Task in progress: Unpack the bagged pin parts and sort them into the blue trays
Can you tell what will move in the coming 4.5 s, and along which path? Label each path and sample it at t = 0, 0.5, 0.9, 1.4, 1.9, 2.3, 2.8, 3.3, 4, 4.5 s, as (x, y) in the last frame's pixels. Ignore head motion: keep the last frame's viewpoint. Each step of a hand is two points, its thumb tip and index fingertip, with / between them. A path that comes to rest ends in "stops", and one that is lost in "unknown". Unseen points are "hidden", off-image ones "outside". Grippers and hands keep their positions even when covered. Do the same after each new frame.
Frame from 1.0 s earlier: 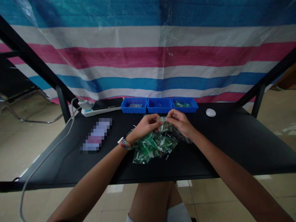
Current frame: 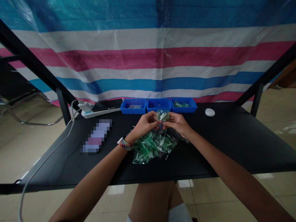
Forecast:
small bag of green pin parts: (163, 116) (162, 116) (162, 115) (160, 118) (162, 116) (163, 115) (163, 115) (163, 114) (174, 106) (182, 105)
left hand: (164, 122)/(159, 120) (163, 122)/(157, 121) (161, 118)/(154, 125) (156, 112)/(160, 124) (160, 118)/(157, 123) (163, 122)/(160, 124) (163, 121)/(159, 125) (162, 118)/(159, 124) (160, 117)/(161, 119) (158, 119)/(160, 117)
right hand: (161, 124)/(163, 120) (161, 122)/(162, 120) (164, 117)/(166, 119) (165, 120)/(161, 119) (166, 115)/(165, 113) (161, 124)/(162, 118) (161, 125)/(162, 119) (162, 124)/(162, 118) (172, 110)/(172, 110) (190, 103)/(188, 102)

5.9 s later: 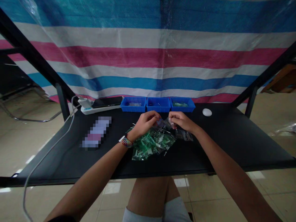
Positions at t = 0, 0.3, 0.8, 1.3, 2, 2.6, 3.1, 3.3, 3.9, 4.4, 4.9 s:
small clear bag of pins: (170, 124) (163, 120) (160, 117) (160, 118) (163, 115) (147, 102) (142, 103) (140, 103) (134, 104) stops
thin metal pin: hidden hidden hidden hidden hidden hidden hidden hidden (164, 122) (161, 121) (160, 116)
left hand: (159, 117)/(160, 120) (162, 118)/(160, 118) (158, 111)/(156, 122) (159, 111)/(165, 126) (163, 117)/(160, 123) (146, 105)/(144, 106) (138, 103)/(138, 102) (147, 108)/(146, 108) (163, 122)/(162, 123) (162, 119)/(159, 122) (159, 112)/(154, 118)
right hand: (169, 121)/(172, 122) (168, 115)/(169, 116) (162, 120)/(165, 117) (164, 118)/(163, 119) (163, 116)/(166, 119) (168, 114)/(168, 115) (175, 128)/(178, 128) (173, 128)/(175, 128) (165, 124)/(166, 125) (162, 122)/(164, 124) (163, 117)/(165, 122)

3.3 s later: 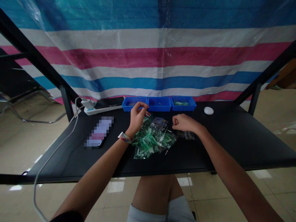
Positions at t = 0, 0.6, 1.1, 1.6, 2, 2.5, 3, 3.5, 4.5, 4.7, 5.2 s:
thin metal pin: hidden (165, 121) (162, 120) (161, 115) (162, 115) (163, 115) (162, 115) (163, 114) (161, 104) hidden hidden
left hand: (147, 107)/(146, 108) (164, 121)/(163, 122) (162, 118)/(160, 121) (160, 112)/(155, 117) (161, 113)/(158, 119) (162, 115)/(158, 115) (159, 113)/(157, 118) (161, 114)/(158, 117) (155, 113)/(155, 114) (157, 120)/(161, 119) (160, 125)/(166, 124)
right hand: (174, 127)/(176, 127) (166, 123)/(167, 124) (163, 121)/(165, 123) (164, 117)/(165, 122) (166, 115)/(167, 118) (166, 113)/(167, 118) (165, 116)/(166, 116) (167, 114)/(167, 113) (167, 103)/(167, 104) (168, 118)/(168, 119) (172, 131)/(172, 131)

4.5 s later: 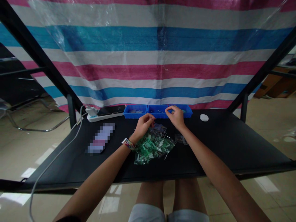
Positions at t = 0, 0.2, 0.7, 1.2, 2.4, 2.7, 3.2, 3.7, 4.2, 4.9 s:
thin metal pin: hidden hidden hidden (168, 127) (167, 126) (168, 125) (167, 125) (166, 124) (163, 120) (164, 121)
left hand: (154, 120)/(155, 120) (156, 126)/(160, 125) (159, 130)/(164, 130) (161, 131)/(164, 130) (164, 126)/(163, 129) (164, 125)/(163, 127) (165, 125)/(163, 127) (164, 124)/(162, 128) (161, 122)/(158, 124) (161, 122)/(159, 126)
right hand: (166, 111)/(165, 111) (166, 124)/(166, 125) (170, 137)/(171, 136) (171, 129)/(173, 128) (170, 126)/(172, 126) (172, 123)/(174, 125) (170, 124)/(172, 128) (169, 124)/(170, 124) (167, 119)/(168, 122) (167, 122)/(169, 123)

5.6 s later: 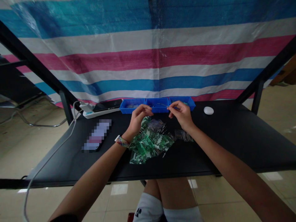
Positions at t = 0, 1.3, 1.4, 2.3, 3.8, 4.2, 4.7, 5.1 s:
small bag of green pin parts: hidden (161, 129) (162, 125) (163, 117) (161, 116) (158, 118) (159, 113) (160, 114)
left hand: (149, 112)/(150, 111) (160, 124)/(157, 128) (162, 127)/(157, 129) (161, 124)/(157, 123) (161, 121)/(152, 123) (156, 113)/(155, 127) (159, 117)/(158, 122) (160, 119)/(158, 123)
right hand: (168, 108)/(170, 108) (161, 125)/(161, 121) (162, 122)/(163, 117) (159, 125)/(161, 120) (160, 120)/(162, 121) (163, 121)/(159, 120) (165, 119)/(165, 111) (159, 122)/(164, 122)

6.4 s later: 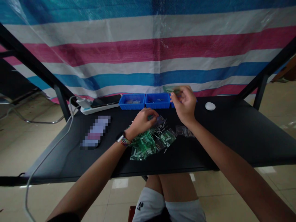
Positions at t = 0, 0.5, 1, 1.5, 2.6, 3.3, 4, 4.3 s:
small bag of green pin parts: (172, 90) (132, 101) stops
small bag of green pin parts: hidden hidden (143, 117) (143, 117) (159, 110) stops
left hand: (155, 118)/(158, 119) (151, 117)/(155, 117) (138, 113)/(140, 113) (138, 118)/(136, 117) (160, 117)/(158, 113) (163, 117)/(161, 115) (162, 115)/(159, 115) (162, 114)/(158, 117)
right hand: (171, 92)/(171, 91) (140, 93)/(134, 87) (153, 115)/(150, 117) (163, 114)/(159, 116) (159, 117)/(161, 113) (159, 118)/(162, 116) (159, 117)/(160, 115) (161, 116)/(161, 116)

